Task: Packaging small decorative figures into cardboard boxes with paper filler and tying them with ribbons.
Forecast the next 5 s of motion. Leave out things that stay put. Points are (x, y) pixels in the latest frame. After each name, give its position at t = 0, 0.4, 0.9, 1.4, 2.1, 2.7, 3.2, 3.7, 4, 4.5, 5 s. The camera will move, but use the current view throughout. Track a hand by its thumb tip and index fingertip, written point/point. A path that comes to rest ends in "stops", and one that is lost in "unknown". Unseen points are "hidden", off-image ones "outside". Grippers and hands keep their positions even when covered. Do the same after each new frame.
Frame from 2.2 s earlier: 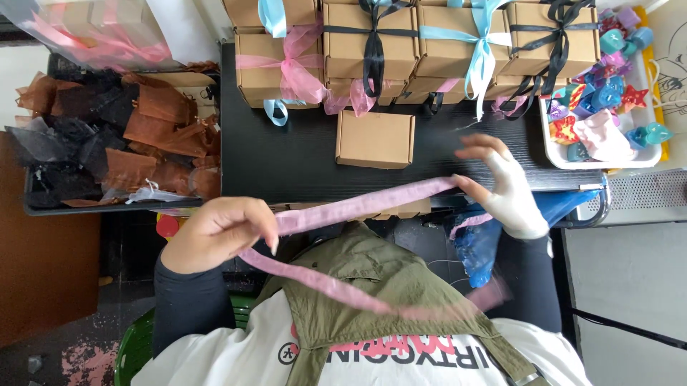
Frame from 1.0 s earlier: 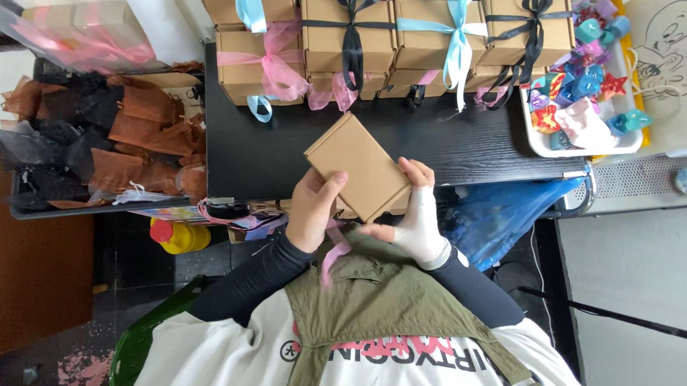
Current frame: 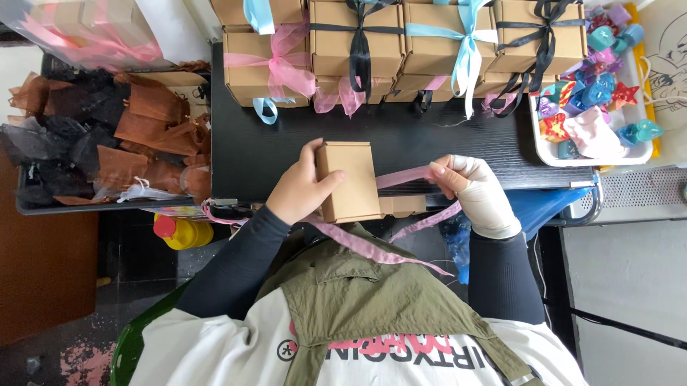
small brown cardboard box: (348, 181) (352, 178) (352, 171) (356, 182) (348, 183) (361, 178) (367, 182) (373, 182) (381, 189) stops
sheer pink ribbon: (395, 178) (398, 175) (395, 211) (417, 168) (418, 174) (383, 181) (359, 204) (381, 201) (374, 188) (376, 196) (378, 202)
left hand: (340, 174)/(318, 140) (343, 173)/(302, 122) (389, 248)/(403, 138) (380, 227)/(395, 148) (367, 225)/(389, 168) (389, 181)/(399, 155) (389, 177)/(400, 140) (387, 174)/(378, 130) (379, 171)/(376, 127) (358, 188)/(380, 146) (362, 191)/(369, 154)
right hand: (436, 167)/(431, 178) (435, 166)/(444, 175) (370, 199)/(366, 168) (460, 144)/(445, 142) (477, 165)/(489, 125) (355, 249)/(337, 201) (397, 193)/(403, 189) (385, 155)/(388, 131) (397, 161)/(399, 144) (401, 191)/(427, 194) (406, 211)/(405, 224)

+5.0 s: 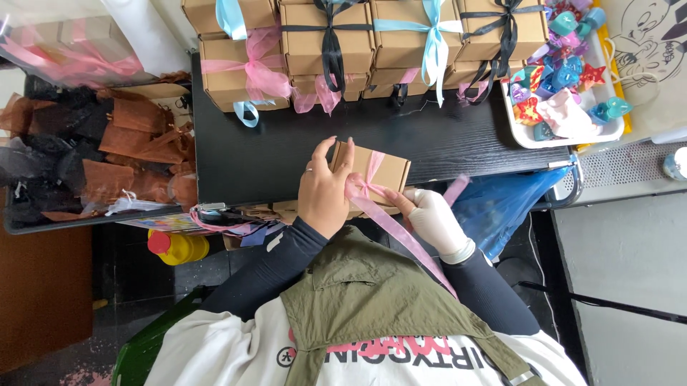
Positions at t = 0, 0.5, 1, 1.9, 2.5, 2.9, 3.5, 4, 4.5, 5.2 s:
small brown cardboard box: (371, 175) (395, 176) (399, 181) (429, 137) (415, 155) (445, 137) (390, 155) (364, 164) (362, 147) (360, 149)
sheer pink ribbon: (365, 188) (390, 190) (392, 190) (411, 160) (400, 175) (417, 154) (392, 169) (367, 180) (369, 157) (362, 152)
left hand: (348, 178)/(352, 140) (327, 172)/(334, 156) (326, 205)/(329, 202) (375, 242)/(376, 246) (385, 190)/(378, 187) (376, 182)/(369, 182) (351, 175)/(355, 163) (343, 168)/(331, 143) (346, 149)/(321, 128) (347, 148)/(320, 126)
right hand: (392, 195)/(394, 208) (423, 188)/(418, 201) (441, 184)/(455, 214) (434, 171)/(435, 204) (420, 176)/(392, 170) (442, 167)/(441, 196) (432, 173)/(440, 200) (400, 177)/(424, 182) (391, 151)/(422, 155) (386, 130)/(387, 146)

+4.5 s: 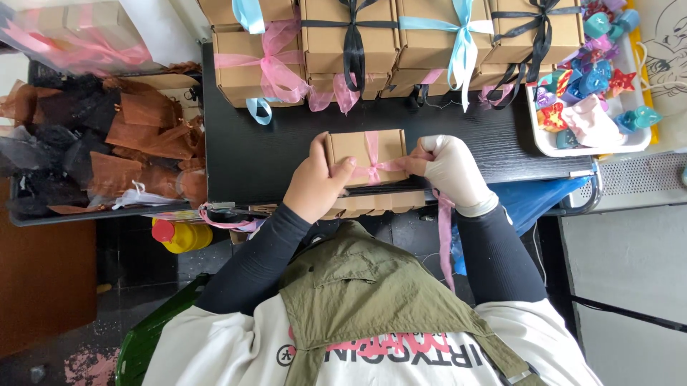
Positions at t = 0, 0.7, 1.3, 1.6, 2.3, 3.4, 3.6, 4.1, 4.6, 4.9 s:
sheer pink ribbon: (375, 169) (368, 165) (387, 164) (360, 165) (366, 164) (363, 160) (364, 162) (370, 180) (368, 170) (355, 171)
left hand: (350, 160)/(326, 135) (352, 160)/(325, 135) (384, 204)/(385, 171) (266, 132)/(262, 117) (370, 176)/(359, 166) (363, 162)/(361, 133) (364, 160)/(361, 134) (366, 164)/(366, 138) (381, 192)/(378, 137) (361, 182)/(337, 141)
right hand: (397, 165)/(429, 171) (394, 143)/(393, 159) (396, 142)/(384, 162) (396, 141)/(380, 162) (397, 148)/(385, 170) (374, 189)/(378, 169) (366, 187)/(374, 171) (474, 303)/(469, 287) (396, 194)/(406, 190) (396, 194)/(404, 194)

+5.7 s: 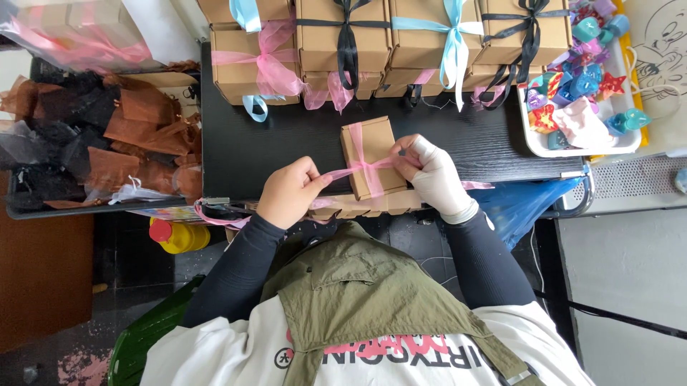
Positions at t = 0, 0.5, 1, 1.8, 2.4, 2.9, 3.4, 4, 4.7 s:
small brown cardboard box: (372, 159) (379, 166) (376, 166) (385, 169) (390, 161) (396, 159) (396, 160) (390, 165) (380, 166)
left hand: (331, 178)/(314, 184) (327, 189)/(314, 195) (338, 206)/(346, 207) (361, 171)/(379, 155) (358, 168)/(348, 173) (359, 171)/(365, 170) (360, 170)/(358, 164) (364, 172)/(365, 161) (371, 166)/(376, 136)
right hand: (395, 163)/(396, 152) (397, 183)/(372, 170) (398, 178)/(372, 169) (398, 181)/(376, 171) (406, 172)/(391, 158) (440, 201)/(444, 191) (407, 152)/(402, 122) (416, 186)/(418, 187) (358, 196)/(370, 198)

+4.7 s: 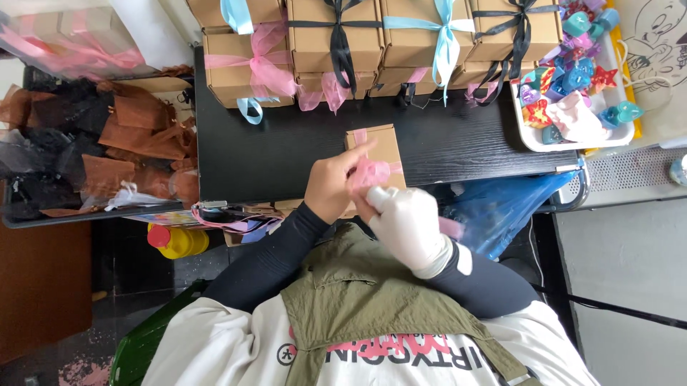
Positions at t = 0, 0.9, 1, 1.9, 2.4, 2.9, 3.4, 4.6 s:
small brown cardboard box: (375, 163) (373, 169) (373, 169) (373, 169) (373, 169) (373, 169) (373, 169) (357, 197)
sheer pink ribbon: (369, 175) (373, 181) (371, 176) (355, 169) (356, 168) (358, 172) (358, 172) (376, 183)
left hand: (367, 167)/(371, 137) (370, 177)/(374, 166) (372, 174)/(370, 155) (316, 168)/(291, 150) (321, 169)/(302, 152) (321, 171)/(303, 153) (333, 187)/(328, 175) (353, 213)/(334, 153)
right hand: (355, 196)/(367, 198) (378, 177)/(393, 169) (380, 177)/(391, 164) (409, 169)/(421, 171) (419, 157)/(421, 164) (425, 170)/(429, 166) (413, 166)/(423, 155) (370, 213)/(367, 158)

